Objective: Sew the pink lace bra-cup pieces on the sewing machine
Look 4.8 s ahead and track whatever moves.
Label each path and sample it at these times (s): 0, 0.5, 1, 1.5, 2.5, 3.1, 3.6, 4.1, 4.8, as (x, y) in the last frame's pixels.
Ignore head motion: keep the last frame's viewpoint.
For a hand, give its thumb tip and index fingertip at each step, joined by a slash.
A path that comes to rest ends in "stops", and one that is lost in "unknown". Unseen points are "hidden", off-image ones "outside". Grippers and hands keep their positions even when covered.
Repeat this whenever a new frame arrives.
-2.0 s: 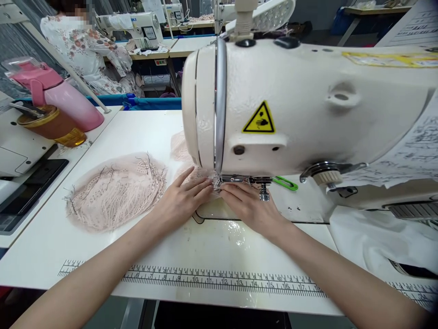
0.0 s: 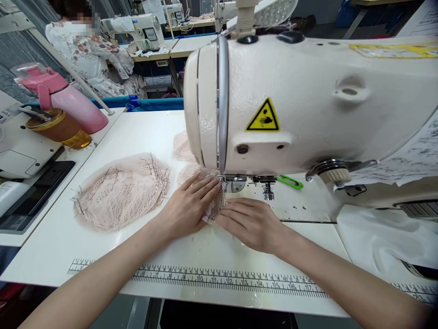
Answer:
pink lace bra-cup piece: (201, 184) (203, 183) (205, 182) (201, 179) (195, 176) (194, 173) (194, 172) stops
left hand: (209, 209)/(222, 186) (217, 211)/(222, 186) (217, 208)/(224, 187) (214, 206)/(228, 196) (212, 199)/(222, 187) (216, 202)/(224, 188) (216, 201)/(224, 189) (217, 202)/(225, 185) (217, 201)/(223, 182)
right hand: (224, 214)/(220, 220) (235, 205)/(227, 213) (241, 198)/(235, 205) (241, 201)/(231, 206) (242, 195)/(228, 199) (246, 189)/(229, 189) (236, 190)/(225, 185) (230, 199)/(225, 189) (227, 197)/(225, 185)

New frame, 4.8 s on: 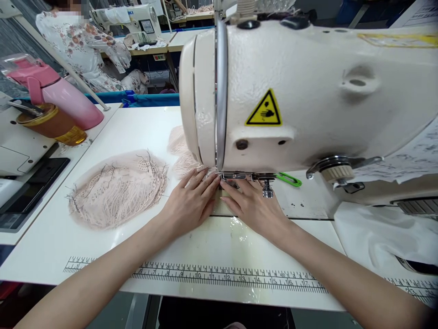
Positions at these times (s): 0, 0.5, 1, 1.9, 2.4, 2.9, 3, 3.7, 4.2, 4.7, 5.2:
pink lace bra-cup piece: (118, 189) (118, 189) (120, 185) (51, 187) (126, 202) (212, 243) (213, 242) (212, 239) (208, 232) (207, 222) (206, 218)
left hand: (215, 198)/(221, 179) (214, 199)/(219, 179) (138, 184)/(136, 190) outside (86, 168)/(102, 177) (214, 219)/(210, 213) (219, 225)/(218, 216) (221, 226)/(232, 200) (213, 225)/(227, 194) (212, 211)/(226, 187) (214, 206)/(225, 185)
right hand: (225, 195)/(223, 182) (232, 187)/(230, 184) (233, 187)/(234, 186) (235, 187)/(234, 185) (236, 186)/(232, 187) (232, 196)/(229, 187) (228, 205)/(223, 193) (238, 211)/(225, 212) (240, 194)/(231, 189) (242, 193)/(231, 184) (247, 194)/(226, 183)

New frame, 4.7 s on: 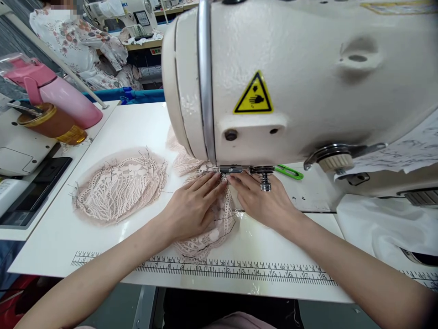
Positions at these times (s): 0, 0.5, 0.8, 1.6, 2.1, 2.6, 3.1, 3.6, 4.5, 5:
pink lace bra-cup piece: (207, 217) (206, 213) (206, 213) (204, 211) (200, 202) (202, 196) (202, 184) (199, 182) (201, 179) (200, 177)
left hand: (212, 206)/(226, 182) (213, 201)/(225, 180) (212, 202)/(225, 180) (210, 200)/(224, 180) (199, 264)/(203, 255) (201, 237)/(202, 219) (208, 206)/(211, 214) (208, 211)/(214, 205) (214, 210)/(218, 201) (214, 206)/(224, 194)
right hand: (242, 187)/(231, 179) (248, 189)/(226, 178) (248, 191)/(226, 177) (244, 187)/(228, 176) (237, 205)/(232, 213) (233, 212)/(231, 212) (226, 212)/(222, 208) (226, 208)/(219, 209) (232, 200)/(227, 203) (234, 196)/(227, 197)

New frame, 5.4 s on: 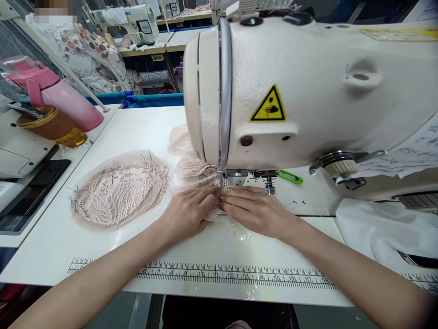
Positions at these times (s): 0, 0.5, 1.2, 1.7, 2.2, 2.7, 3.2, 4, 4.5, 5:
pink lace bra-cup piece: (200, 181) (198, 178) (199, 177) (199, 174) (197, 175) (196, 174) (196, 173) (196, 172) (197, 170) (199, 168)
left hand: (212, 206)/(216, 203) (209, 201)/(215, 196) (213, 202)/(223, 186) (215, 202)/(226, 186) (213, 201)/(228, 189) (209, 199)/(222, 187) (210, 200)/(220, 185) (213, 201)/(221, 183) (215, 201)/(223, 183) (218, 200)/(227, 185)
right hand: (231, 205)/(221, 206) (231, 200)/(220, 203) (236, 192)/(225, 193) (239, 190)/(229, 186) (240, 189)/(229, 188) (230, 197)/(219, 198) (228, 198)/(219, 202) (233, 193)/(226, 197) (237, 191)/(228, 187) (244, 187)/(227, 184)

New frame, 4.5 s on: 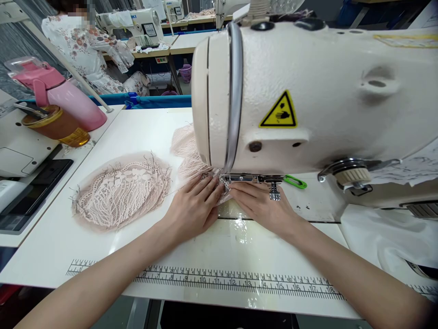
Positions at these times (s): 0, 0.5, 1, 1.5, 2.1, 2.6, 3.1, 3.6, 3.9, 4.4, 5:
left hand: (217, 204)/(225, 187) (220, 204)/(230, 189) (213, 203)/(226, 191) (217, 201)/(220, 204) (216, 206)/(228, 192) (213, 205)/(226, 190) (217, 203)/(226, 188) (218, 204)/(227, 188) (218, 204)/(228, 189) (218, 201)/(228, 185) (214, 202)/(224, 190)
right hand: (239, 195)/(230, 191) (247, 191)/(230, 188) (240, 195)/(225, 197) (229, 200)/(224, 202) (232, 203)/(223, 207) (230, 208)/(219, 208) (236, 201)/(225, 204) (242, 194)/(233, 197) (244, 193)/(232, 192) (244, 189)/(228, 188) (232, 204)/(226, 194)

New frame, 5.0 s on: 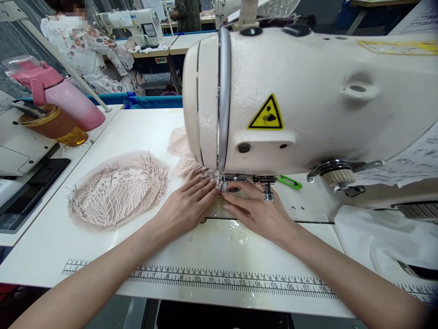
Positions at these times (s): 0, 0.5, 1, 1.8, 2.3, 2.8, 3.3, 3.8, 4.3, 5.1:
pink lace bra-cup piece: (193, 169) (193, 169) (192, 169) (191, 168) (191, 163) (202, 176) stops
pink lace bra-cup piece: (118, 190) (118, 190) (118, 190) (118, 190) (118, 190) (118, 188) (227, 266) (226, 252) (210, 221) (205, 214)
left hand: (210, 202)/(220, 190) (210, 199)/(218, 186) (211, 201)/(219, 187) (212, 199)/(220, 184) (215, 199)/(221, 180) (131, 196)/(135, 183) (235, 290)/(236, 274) (223, 230)/(231, 205) (218, 207)/(227, 188) (217, 202)/(225, 186)
right hand: (228, 203)/(223, 194) (227, 202)/(222, 189) (226, 199)/(223, 187) (228, 198)/(224, 185) (233, 196)/(227, 189) (236, 196)/(225, 194) (243, 200)/(226, 202) (245, 196)/(237, 206) (248, 194)/(230, 196) (249, 194)/(227, 191)

